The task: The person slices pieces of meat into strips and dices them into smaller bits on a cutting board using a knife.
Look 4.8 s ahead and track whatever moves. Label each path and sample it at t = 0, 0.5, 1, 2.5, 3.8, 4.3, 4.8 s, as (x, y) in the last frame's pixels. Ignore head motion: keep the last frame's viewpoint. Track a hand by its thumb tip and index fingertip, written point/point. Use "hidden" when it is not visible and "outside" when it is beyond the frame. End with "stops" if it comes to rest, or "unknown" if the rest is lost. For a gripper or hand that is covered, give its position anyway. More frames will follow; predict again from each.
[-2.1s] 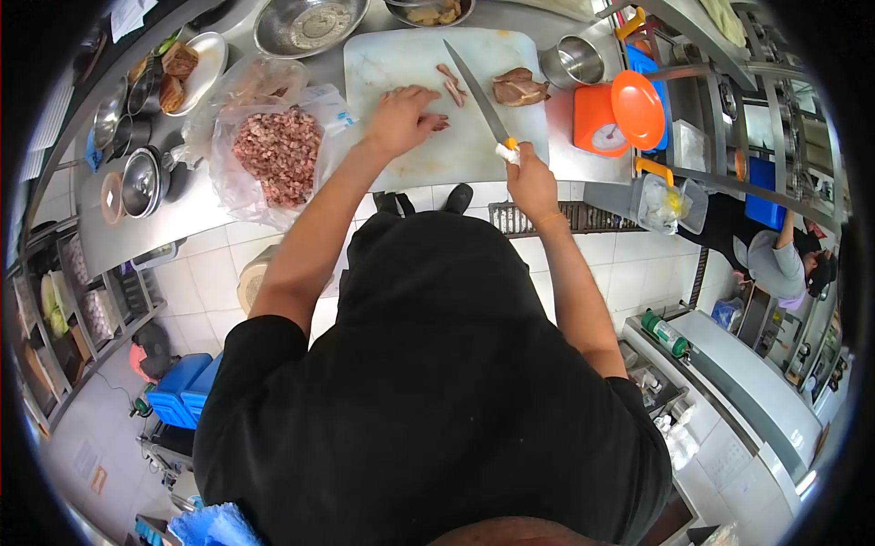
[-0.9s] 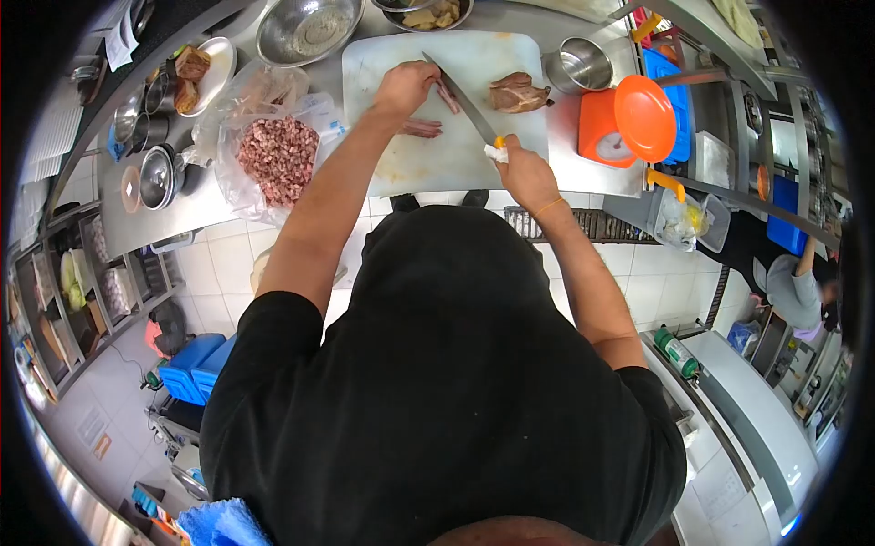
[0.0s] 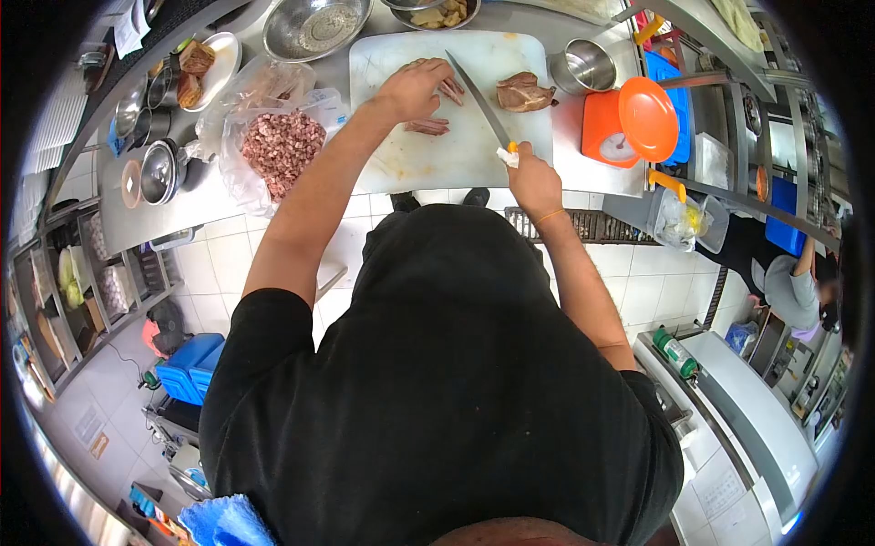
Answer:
knife with white and yellow handle: (489, 115) (490, 130) (472, 132) (459, 128) (438, 106) (428, 104) (434, 123)
pair of thin meat strips: (451, 90) (438, 106) hidden hidden hidden hidden hidden
left hand: (433, 92)/(453, 74) (439, 109)/(441, 99) (431, 132)/(433, 106) (436, 121)/(435, 109) (430, 119)/(428, 113) (429, 120)/(426, 115) (419, 122)/(419, 114)
right hand: (511, 162)/(522, 155) (509, 178)/(523, 173) (497, 178)/(507, 176) (490, 171)/(495, 162) (467, 150)/(476, 140) (455, 152)/(464, 140) (462, 173)/(472, 161)

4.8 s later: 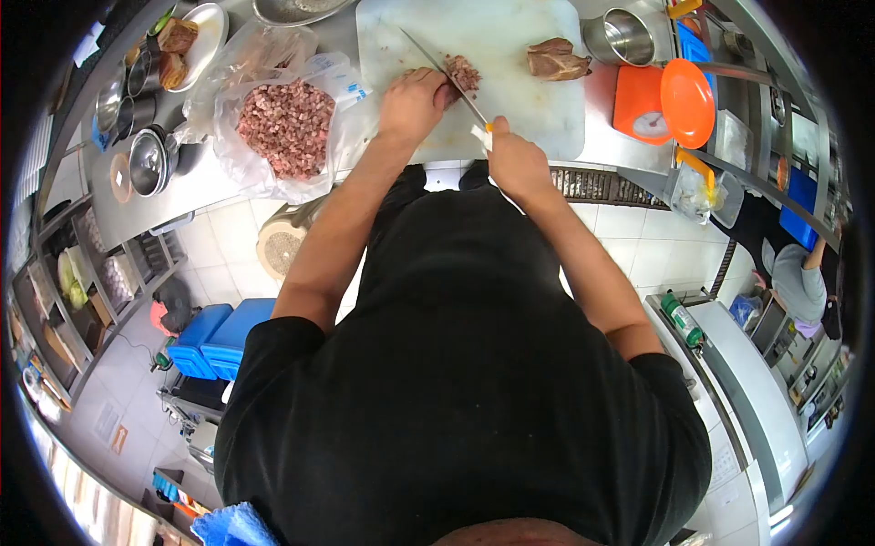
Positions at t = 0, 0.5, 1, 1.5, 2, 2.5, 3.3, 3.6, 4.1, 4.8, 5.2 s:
knife with white and yellow handle: (459, 90) (459, 94) (434, 69) (445, 92) (445, 100) (430, 86) (475, 84) (504, 115) (466, 131) (378, 46) (313, 81)
bunch of meat strips: (457, 79) (456, 80) (455, 77) (453, 80) (453, 81) (454, 81) (447, 87) (474, 84) (449, 87) outside (231, 31)
left hand: (442, 89)/(442, 79) (436, 91)/(435, 84) (434, 90)/(436, 85) (428, 92)/(428, 87) (426, 103)/(426, 95) (433, 107)/(431, 97) (433, 103)/(428, 87) (494, 90)/(479, 56) (457, 73)/(464, 66) outside (245, 15)/(246, 4)
right hand: (491, 147)/(501, 133) (495, 150)/(506, 134) (471, 113)/(478, 102) (481, 147)/(491, 131) (486, 148)/(493, 132) (472, 129)/(478, 112) (495, 140)/(512, 132) (508, 164)/(520, 167) (461, 172)/(476, 171) (381, 90)/(406, 90) (324, 124)/(351, 117)

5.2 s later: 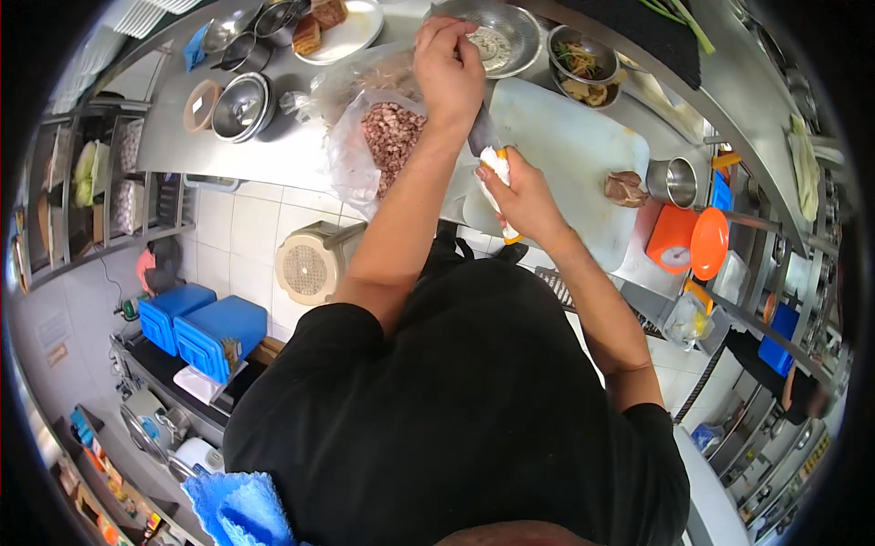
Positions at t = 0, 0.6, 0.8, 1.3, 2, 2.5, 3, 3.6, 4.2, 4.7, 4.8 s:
knife with white and yellow handle: (483, 132) (556, 175) (609, 204) (656, 263) (659, 266) (660, 278) (639, 247) (637, 231) (652, 246) (641, 239) (642, 235)
bunch of meat strips: (457, 49) (409, 134) (394, 134) hidden hidden hidden hidden hidden hidden hidden hidden
large brown chunk of meat: (625, 188) (625, 188) (625, 188) (625, 188) (626, 193) (624, 202) (614, 192) (608, 187) (603, 202) (597, 177) (596, 178)
left hand: (463, 42)/(472, 35) (434, 133)/(422, 111) (426, 134)/(418, 110) (591, 183)/(595, 169) (635, 210)/(644, 201) (633, 215)/(643, 216) (620, 205)/(635, 199) (612, 206)/(626, 194) (602, 223)/(608, 205) (598, 194)/(592, 172) (597, 200)/(593, 175)
right hand: (479, 172)/(494, 177) (564, 233)/(578, 236) (602, 259)/(611, 263) (647, 307)/(652, 306) (651, 309)/(658, 304) (657, 324)/(665, 312) (640, 290)/(642, 285) (641, 269)/(642, 266) (647, 292)/(655, 287) (638, 288)/(648, 283) (641, 284)/(650, 279)

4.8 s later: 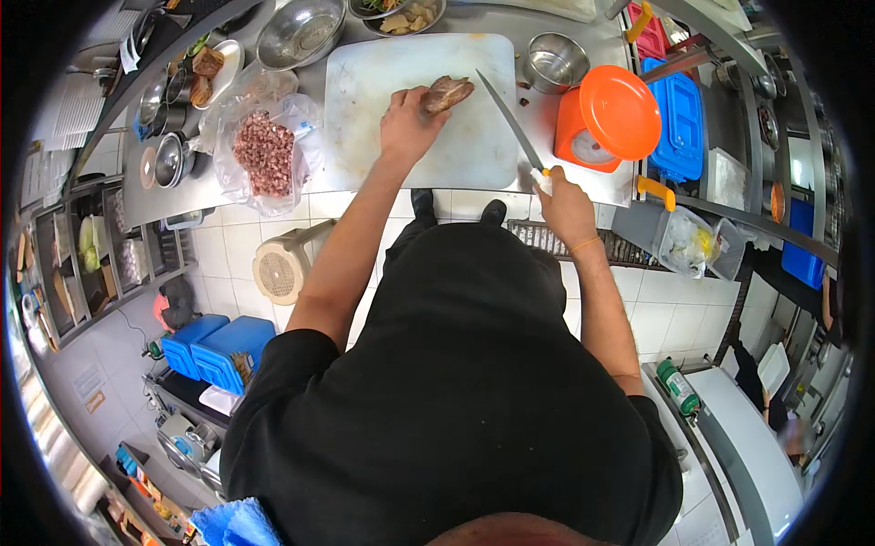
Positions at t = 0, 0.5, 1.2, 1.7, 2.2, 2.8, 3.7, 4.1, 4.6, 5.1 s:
knife with white and yellow handle: (517, 130) (480, 151) (469, 147) (446, 138) (441, 137) (406, 117) (476, 126) (481, 121) (492, 146) (490, 150)
large brown chunk of meat: (443, 94) (398, 109) (386, 114) (384, 117) (383, 117) (382, 118) (377, 112) (360, 129) stops
smaller pinkish slab of meat: hidden hidden hidden hidden hidden (391, 87) (391, 87) (418, 81) (437, 106) (432, 105)
left hand: (439, 113)/(423, 91) (386, 117)/(374, 90) (381, 122)/(368, 99) (385, 120)/(374, 104) (380, 122)/(373, 106) (379, 123)/(373, 107) (404, 128)/(391, 112) (414, 91)/(405, 74) (439, 113)/(437, 101) (440, 114)/(440, 103)
right hand: (538, 188)/(554, 180) (513, 195)/(527, 184) (509, 195)/(523, 182) (487, 183)/(502, 169) (484, 172)/(495, 160) (447, 144)/(452, 135) (507, 176)/(523, 168) (509, 166)/(525, 157) (520, 199)/(536, 190) (520, 200)/(532, 188)

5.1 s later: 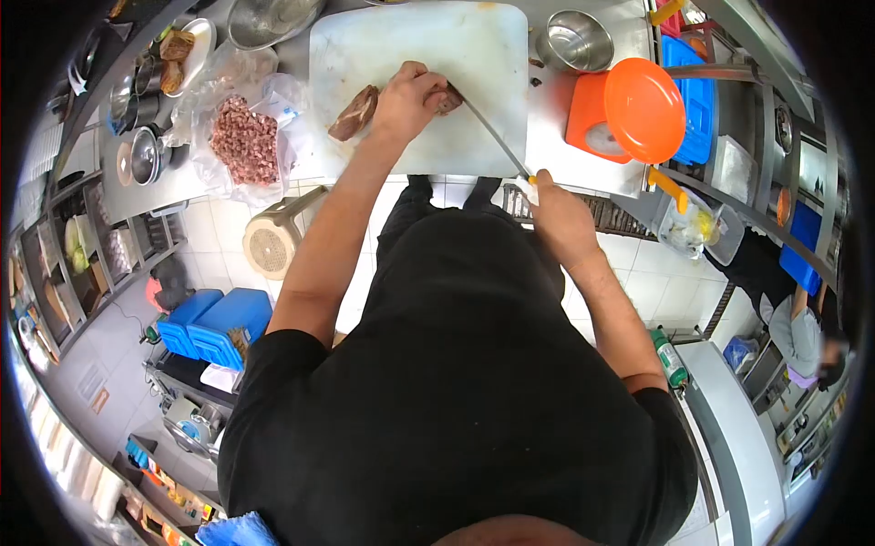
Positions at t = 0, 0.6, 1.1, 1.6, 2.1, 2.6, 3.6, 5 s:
knife with white and yellow handle: (499, 141) (495, 137) (469, 106) (489, 132) (493, 132) (493, 132) (474, 133) (501, 151)
smaller pinkish slab of meat: (439, 100) (445, 104) (446, 107) (441, 101) (442, 94) (463, 96) (451, 97) (424, 110)
left hand: (442, 96)/(443, 84) (442, 97)/(441, 85) (439, 98)/(437, 83) (431, 93)/(428, 77) (432, 93)/(432, 78) (432, 91)/(434, 77) (422, 96)/(429, 81) (425, 95)/(418, 77)
right hand: (529, 198)/(542, 185) (531, 194)/(541, 184) (501, 155)/(514, 144) (529, 186)/(539, 176) (516, 179)/(524, 187) (514, 175)/(520, 182) (487, 174)/(505, 180) (521, 217)/(543, 212)

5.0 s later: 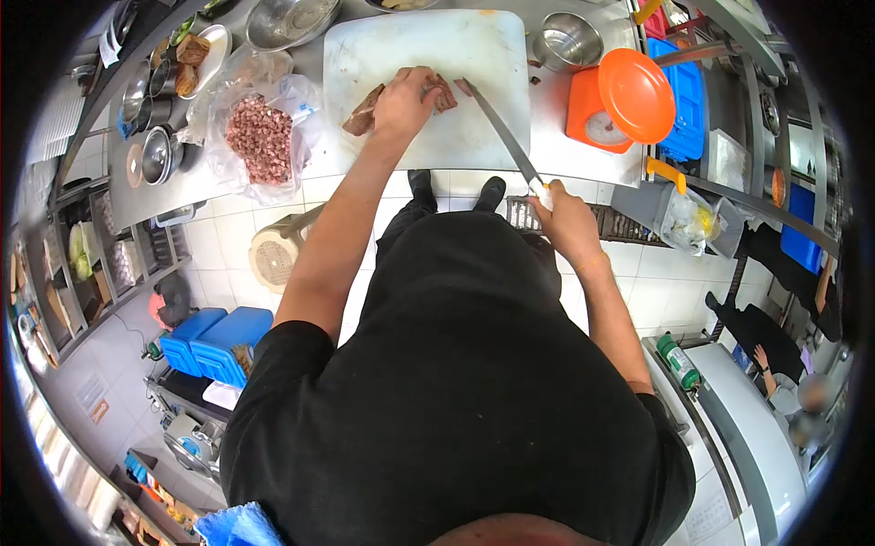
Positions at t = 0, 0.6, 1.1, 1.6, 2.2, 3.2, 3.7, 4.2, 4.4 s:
knife with white and yellow handle: (509, 139) (492, 122) (483, 125) (474, 104) (464, 111) (448, 95) (452, 93) stops
right hand: (531, 200)/(552, 197) (528, 175)/(537, 168) (523, 175)/(525, 172) (507, 156)/(516, 149) (502, 157)/(507, 154) (485, 143)/(494, 138) (486, 146)/(501, 139) stops

